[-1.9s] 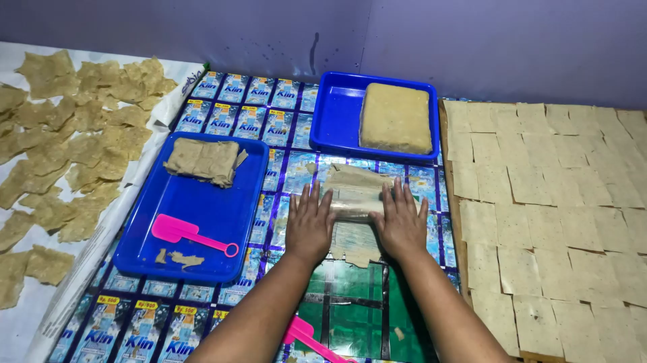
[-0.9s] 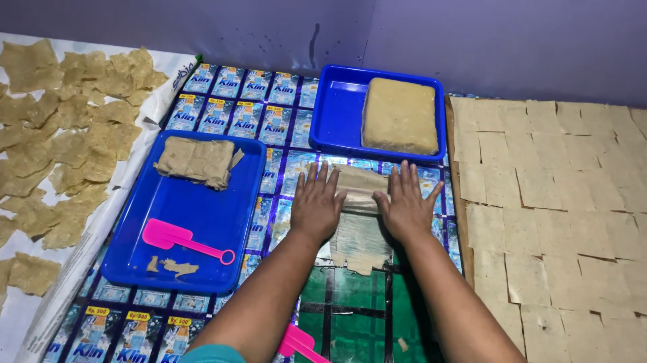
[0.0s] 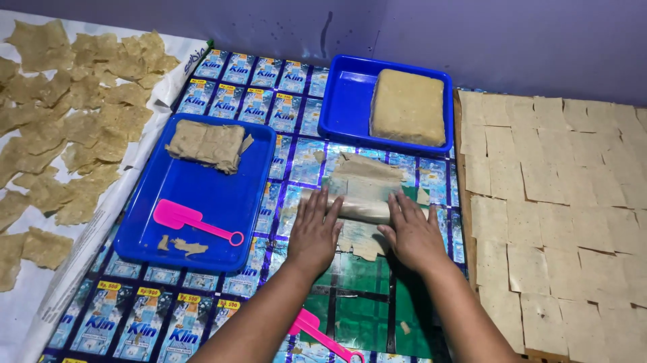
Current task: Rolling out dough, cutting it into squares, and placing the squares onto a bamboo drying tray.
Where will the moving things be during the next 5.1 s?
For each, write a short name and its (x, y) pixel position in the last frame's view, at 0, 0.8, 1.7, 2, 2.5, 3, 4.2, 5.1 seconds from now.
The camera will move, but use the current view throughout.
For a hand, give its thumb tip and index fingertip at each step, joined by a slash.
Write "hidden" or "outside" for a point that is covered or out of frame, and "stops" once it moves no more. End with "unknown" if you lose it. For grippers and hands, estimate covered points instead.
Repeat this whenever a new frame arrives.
plastic-wrapped rolling pin: (364, 209) (318, 259) (308, 262) (308, 265) (294, 263) (279, 215) stops
pink plastic spatula: (196, 221) (196, 221) (211, 209) (217, 212) (214, 204) (381, 266) (394, 279) (394, 224)
left hand: (343, 223)/(341, 197) (231, 244)/(210, 229) (217, 229)/(199, 216) (224, 228)/(211, 232) (216, 216)/(212, 217) (348, 277)/(340, 275) (363, 277)/(367, 249) (363, 270)/(362, 245)
right hand: (379, 226)/(390, 196) (319, 302)/(330, 256) (307, 302)/(321, 260) (314, 298)/(324, 263) (305, 277)/(311, 249) (380, 256)/(380, 249) (391, 268)/(397, 265) (393, 214)/(399, 215)

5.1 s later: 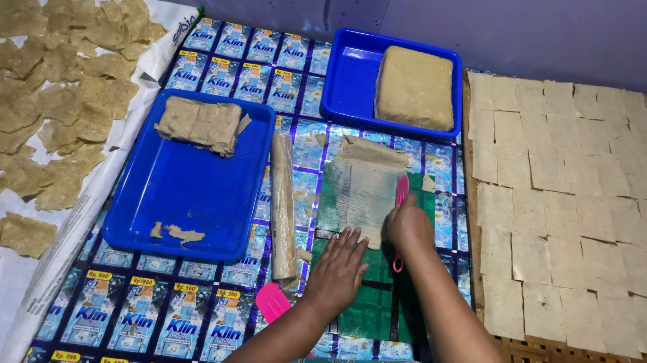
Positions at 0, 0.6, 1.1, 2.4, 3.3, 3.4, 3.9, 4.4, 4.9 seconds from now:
pink plastic spatula: (400, 217) (376, 240) (352, 271) (354, 199) (448, 234) (445, 234) (414, 229) (390, 222) (440, 203)
left hand: (368, 265)/(368, 239) (328, 253)/(332, 228) (331, 261)/(341, 236) (332, 256)/(341, 234) stops
right hand: (400, 206)/(405, 207) (371, 228)/(377, 227) (347, 260)/(354, 258) (354, 190)/(360, 187) (438, 240)/(437, 238) (435, 241)/(433, 238) (403, 233)/(407, 235) (379, 227)/(380, 226) (427, 204)/(429, 207)

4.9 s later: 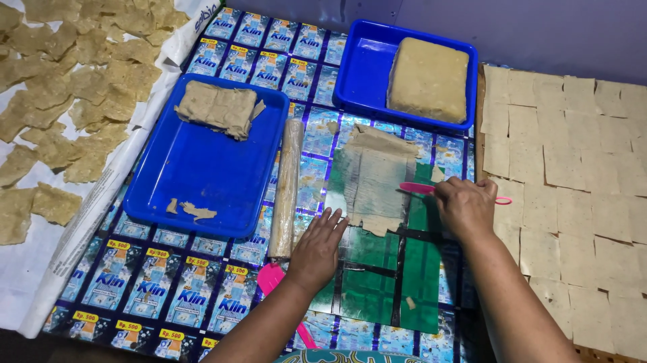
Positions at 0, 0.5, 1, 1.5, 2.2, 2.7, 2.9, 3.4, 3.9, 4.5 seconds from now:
pink plastic spatula: (450, 194) (449, 192) (436, 215) (400, 213) (425, 218) (456, 199) (450, 195) (438, 189) (399, 179) (455, 159)
right hand: (437, 194)/(439, 197) (438, 194)/(440, 199) (429, 219)/(430, 217) (391, 216)/(393, 216) (420, 224)/(419, 221) (448, 203)/(448, 204) (441, 197)/(441, 199) (428, 192)/(430, 195) (393, 181)/(393, 185) (446, 161)/(446, 163)

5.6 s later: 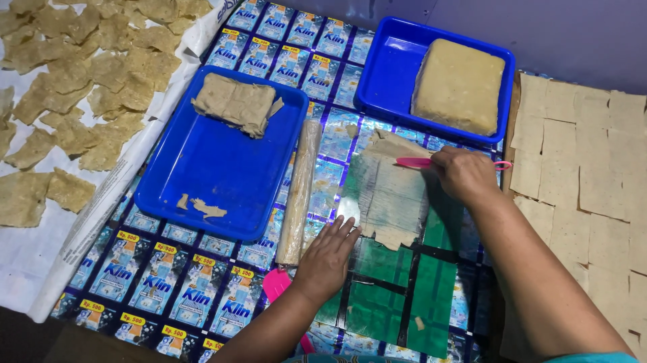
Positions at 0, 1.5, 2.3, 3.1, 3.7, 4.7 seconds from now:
pink plastic spatula: (448, 163) (456, 222) (428, 282) (380, 274) (395, 263) (417, 247)
ragged dough scrap: (389, 237) (389, 237) (389, 237) (359, 227) hidden (343, 204)
left hand: (347, 252)/(360, 231) (345, 249)/(358, 230) (342, 251)/(355, 231) (340, 251)/(347, 221) (340, 254)/(360, 225) (395, 196)/(400, 200)
right hand: (438, 167)/(438, 168) (443, 212)/(441, 210) (423, 268)/(420, 282) (378, 271)/(381, 271) (393, 260)/(396, 254) (409, 235)/(404, 246)

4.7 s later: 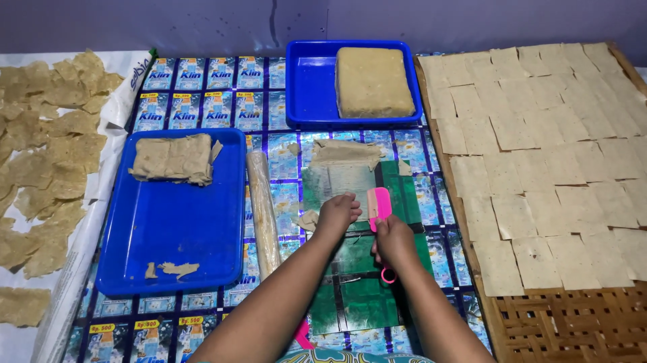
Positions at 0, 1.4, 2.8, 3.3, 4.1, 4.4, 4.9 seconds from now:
pink plastic spatula: (383, 230) (383, 228) (383, 232) (383, 232) (383, 232) (383, 232) (419, 210)
thin dough square: (364, 206) (355, 213) outside outside outside outside outside
left hand: (351, 194)/(357, 196) (358, 201)/(361, 197) (586, 327)/(589, 327) (591, 328)/(594, 328) (535, 310)/(542, 306) (411, 275)/(418, 268) (341, 259)/(349, 243)
right hand: (374, 222)/(373, 234) (393, 218)/(384, 211) outside outside outside (443, 255)/(437, 252) (431, 229)/(417, 205)

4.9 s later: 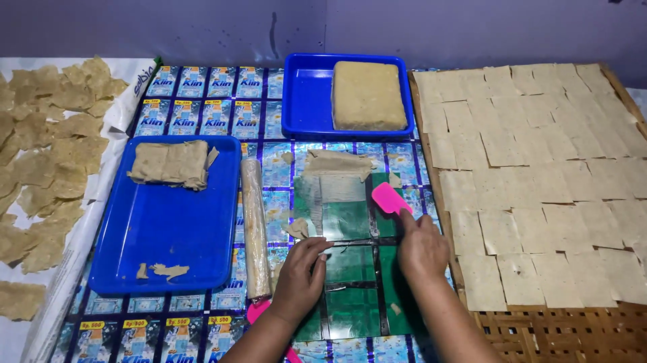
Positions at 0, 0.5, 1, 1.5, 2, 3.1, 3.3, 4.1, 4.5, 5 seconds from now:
pink plastic spatula: (406, 216) (394, 187) (381, 211) (373, 205) (354, 207) (367, 206) stops
thin dough square: (343, 189) (343, 189) (343, 189) (343, 189) (340, 181) (392, 215) (428, 235) outside outside outside
left hand: (323, 258)/(331, 243) (327, 244)/(336, 232) (328, 222)/(337, 209) (326, 189)/(332, 179) (329, 168)/(339, 175) (361, 173)/(389, 200) (408, 194)/(426, 219) (565, 340)/(565, 341) (573, 342)/(575, 344) (571, 342)/(575, 346)
right hand: (416, 234)/(403, 210) (415, 204)/(390, 181) (374, 214)/(376, 221) (367, 205)/(366, 212) (354, 211)/(356, 210) (429, 205)/(409, 205) (463, 241)/(457, 232) outside outside outside

